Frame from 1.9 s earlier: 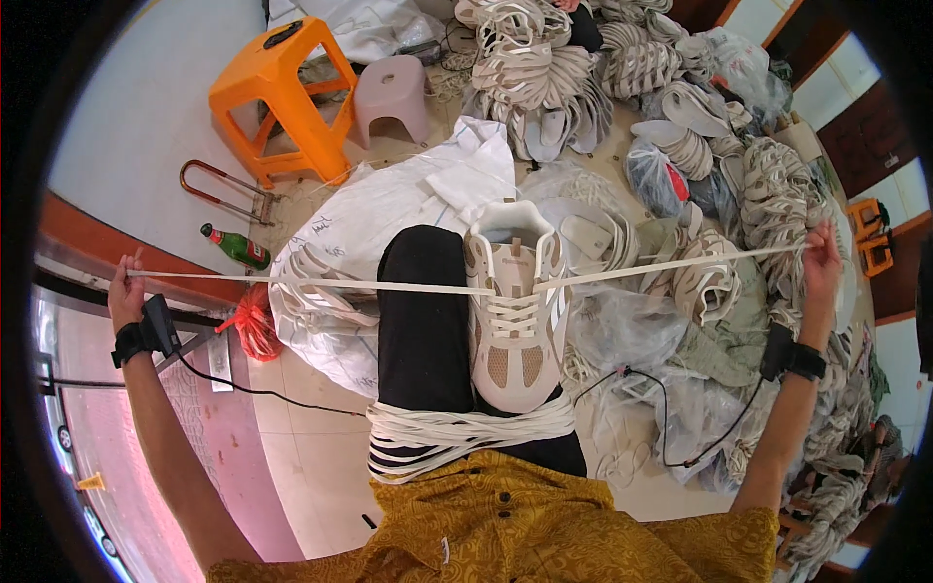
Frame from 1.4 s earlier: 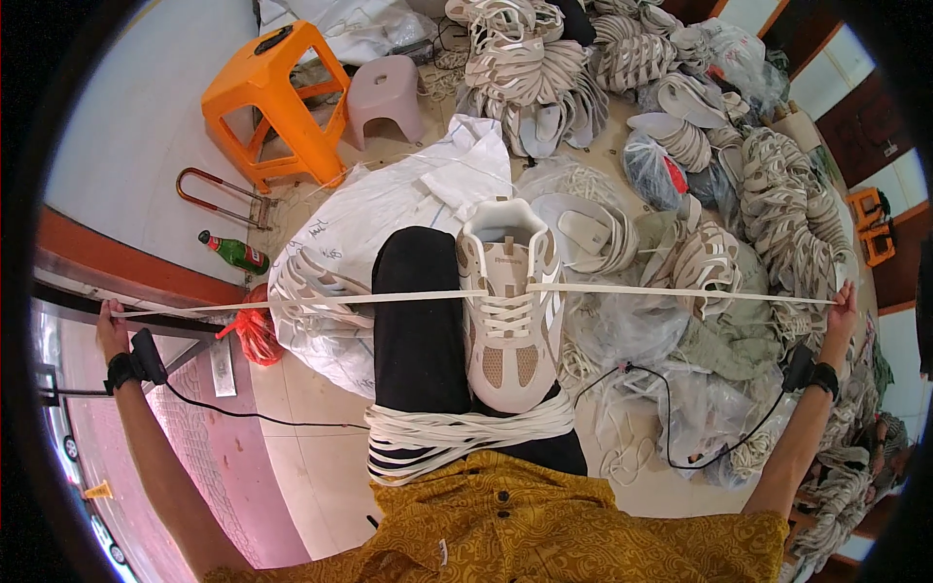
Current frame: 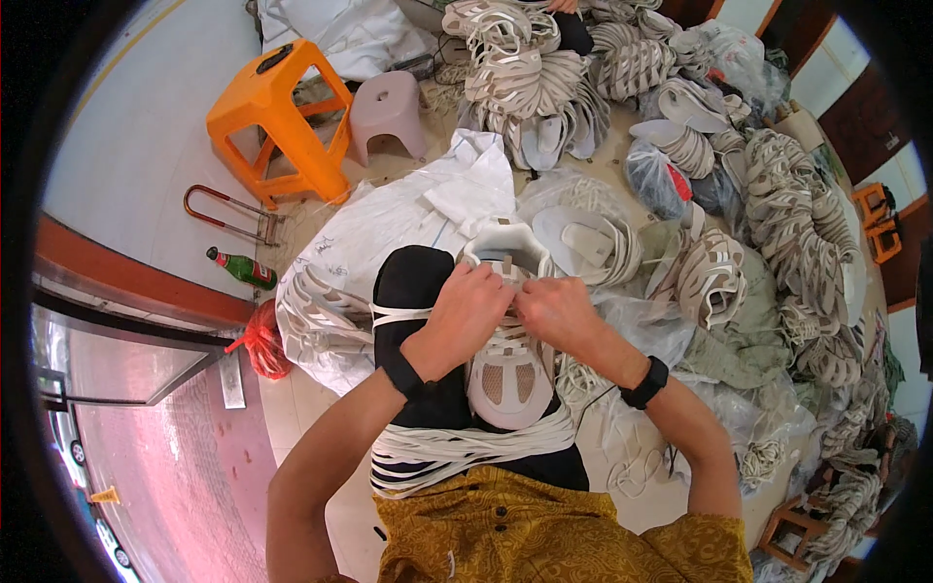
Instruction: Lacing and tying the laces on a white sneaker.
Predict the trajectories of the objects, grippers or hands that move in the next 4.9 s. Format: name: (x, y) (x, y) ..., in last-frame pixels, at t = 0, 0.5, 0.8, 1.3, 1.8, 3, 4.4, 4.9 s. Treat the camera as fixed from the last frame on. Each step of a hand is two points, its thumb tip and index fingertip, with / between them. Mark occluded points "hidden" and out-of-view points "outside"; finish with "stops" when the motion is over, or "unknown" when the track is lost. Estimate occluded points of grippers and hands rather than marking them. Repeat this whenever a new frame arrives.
left hand: (495, 307)/(500, 300) (490, 308)/(494, 305) (488, 307)/(491, 303) (480, 308)/(487, 303) (486, 309)/(486, 304) (477, 306)/(478, 303) stops
right hand: (526, 309)/(531, 307) (524, 313)/(528, 310) (526, 313)/(529, 308) (519, 312)/(521, 309) (520, 309)/(521, 307) (513, 306)/(510, 300) (504, 308)/(506, 305) (505, 313)/(505, 307)

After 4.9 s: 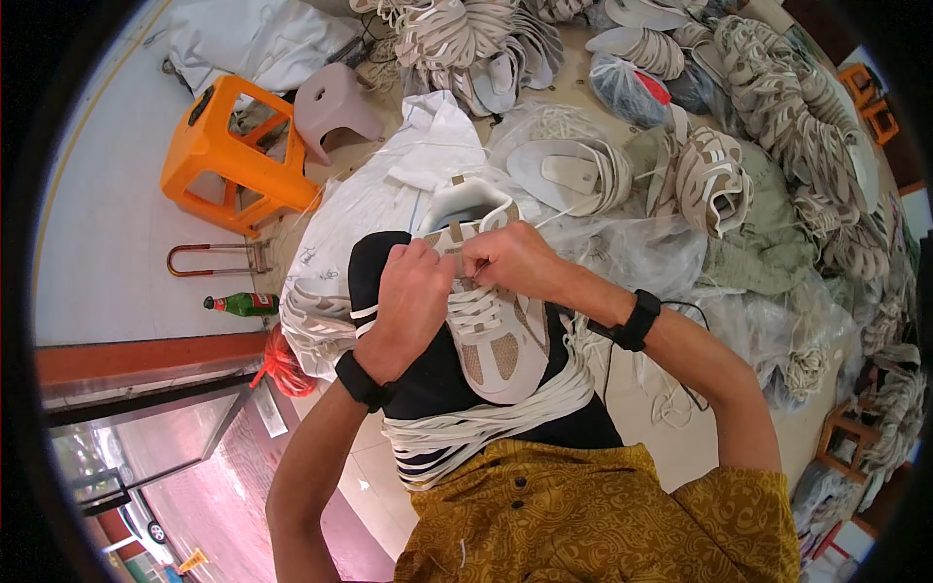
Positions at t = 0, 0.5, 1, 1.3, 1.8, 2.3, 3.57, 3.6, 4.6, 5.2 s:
left hand: (444, 276)/(447, 273) (454, 281)/(458, 274) (460, 289)/(468, 272) (458, 292)/(468, 267) (463, 299)/(467, 276) (464, 306)/(468, 291) (461, 290)/(460, 283) (461, 290)/(461, 284) (457, 292)/(462, 283) (453, 296)/(457, 285)
right hand: (480, 278)/(479, 272) (482, 274)/(479, 267) (479, 294)/(477, 284) (488, 281)/(488, 271) (495, 274)/(485, 261) (459, 277)/(461, 258) (492, 267)/(486, 256) (492, 266)/(486, 256) (486, 264)/(474, 248) (459, 276)/(462, 259)

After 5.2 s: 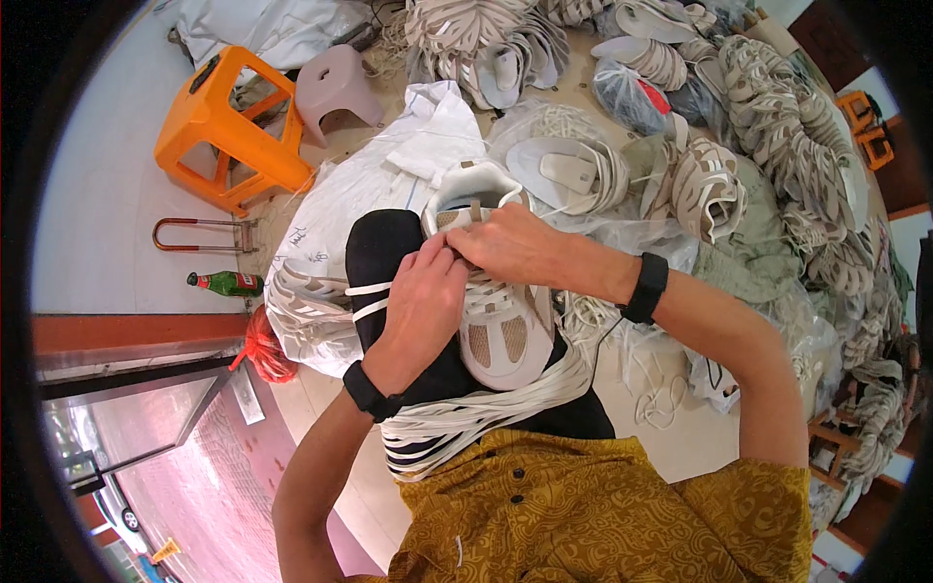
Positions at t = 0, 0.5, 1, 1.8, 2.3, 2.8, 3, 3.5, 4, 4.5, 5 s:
left hand: (458, 277)/(463, 266) (463, 276)/(465, 259) (463, 257)/(463, 247) (469, 271)/(464, 266) (473, 294)/(476, 284) (467, 260)/(468, 253) (470, 262)/(469, 252) (472, 260)/(474, 245) (408, 258)/(407, 254) (139, 328)/(136, 323) (209, 315)/(207, 312)
right hand: (465, 258)/(469, 242) (478, 251)/(476, 240) (506, 238)/(501, 229) (508, 250)/(494, 238) (502, 260)/(490, 247) (500, 264)/(490, 249) (499, 262)/(489, 247) (497, 256)/(490, 232) (518, 231)/(503, 218) (716, 139)/(710, 118) (830, 137)/(827, 126)

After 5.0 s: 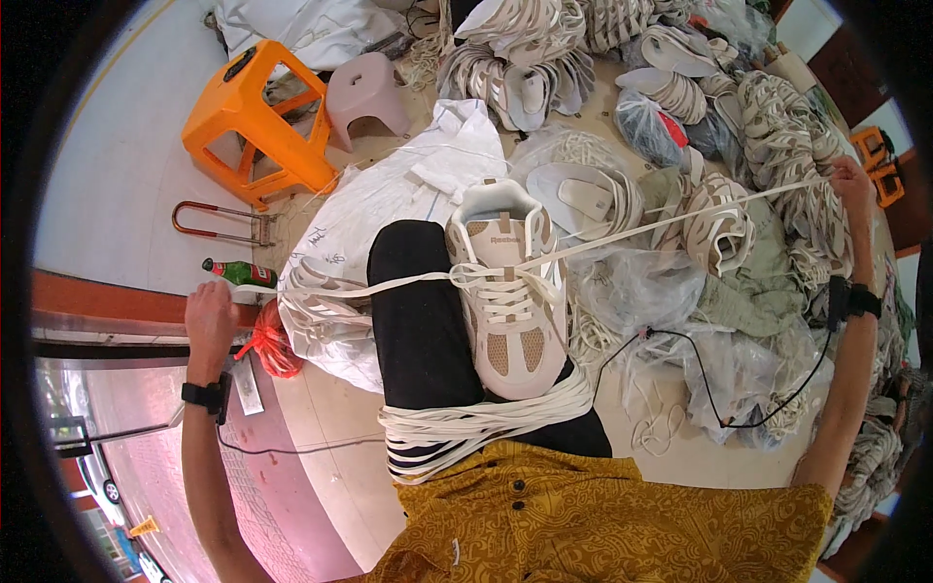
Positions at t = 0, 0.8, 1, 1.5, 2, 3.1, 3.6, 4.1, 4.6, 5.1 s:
left hand: (225, 301)/(223, 298) (459, 277)/(457, 267) (451, 281)/(458, 277) (456, 285)/(478, 279) (451, 274)/(467, 273) (442, 256)/(439, 255) (291, 247)/(291, 251) (460, 274)/(471, 257) (480, 263)/(479, 259) (484, 266)/(486, 257)
right hand: (838, 175)/(836, 164) (504, 280)/(496, 270) (521, 289)/(508, 282) (535, 267)/(528, 264) (562, 268)/(564, 261) (610, 289)/(609, 290) (637, 277)/(641, 271) (626, 224)/(643, 223) (561, 231)/(552, 218) (548, 286)/(550, 274)

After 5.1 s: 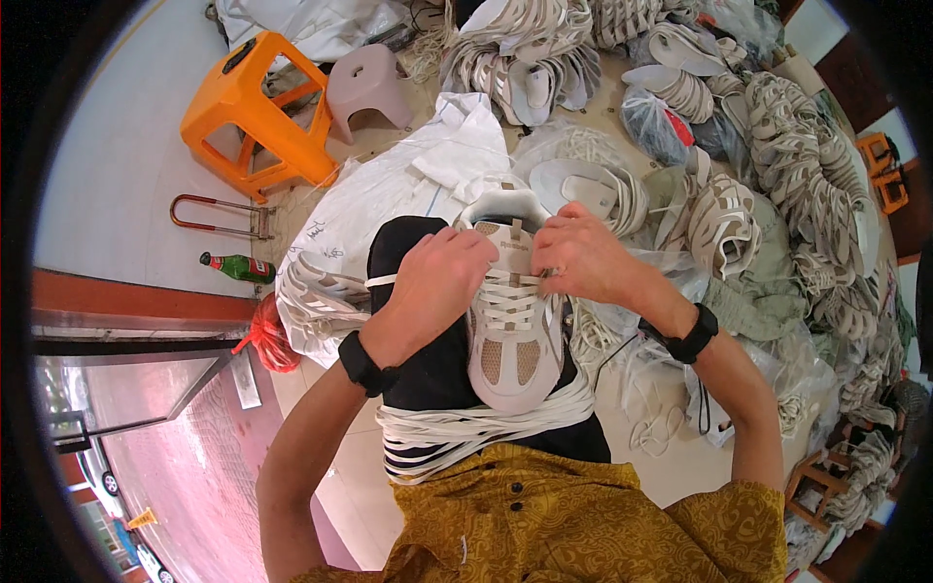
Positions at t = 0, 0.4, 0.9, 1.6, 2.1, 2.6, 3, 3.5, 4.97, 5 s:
left hand: (483, 267)/(485, 258) (476, 281)/(476, 279) (492, 274)/(482, 273) (449, 285)/(448, 283) (444, 273)/(447, 272) (477, 280)/(480, 273) (485, 281)/(479, 280) (483, 282)/(480, 306) (470, 293)/(473, 304) (469, 291)/(472, 302)
right hand: (548, 288)/(551, 275) (552, 289)/(554, 277) (536, 290)/(540, 280) (501, 275)/(507, 270) (510, 267)/(505, 259) (503, 276)/(507, 270) (499, 278)/(503, 271) (528, 294)/(531, 279) (529, 278)/(523, 271) (529, 277)/(523, 270)

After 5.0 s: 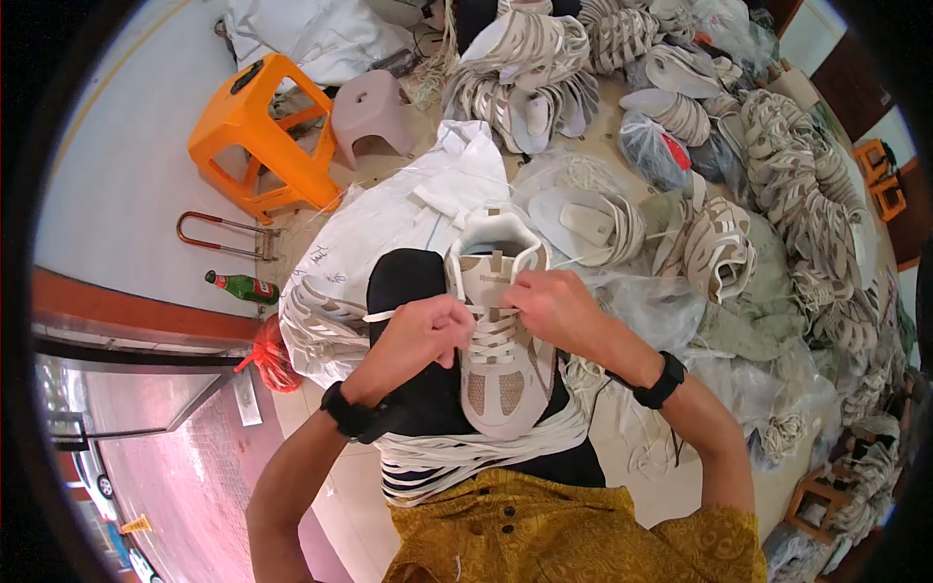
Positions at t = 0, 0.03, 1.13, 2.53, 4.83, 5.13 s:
flat off-white shoelace: (493, 325) (492, 325) (512, 315) (484, 316) (499, 317) (497, 316)
left hand: (467, 322)/(469, 333) (465, 320)/(469, 331) (487, 309)/(487, 310) (405, 300)/(404, 304) (222, 271)/(227, 260) (159, 317)/(151, 312)
right hand: (524, 308)/(518, 301) (524, 307)/(518, 301) (568, 292)/(574, 287) (597, 271)/(601, 274) (827, 276)/(822, 263) (836, 298)/(832, 286)

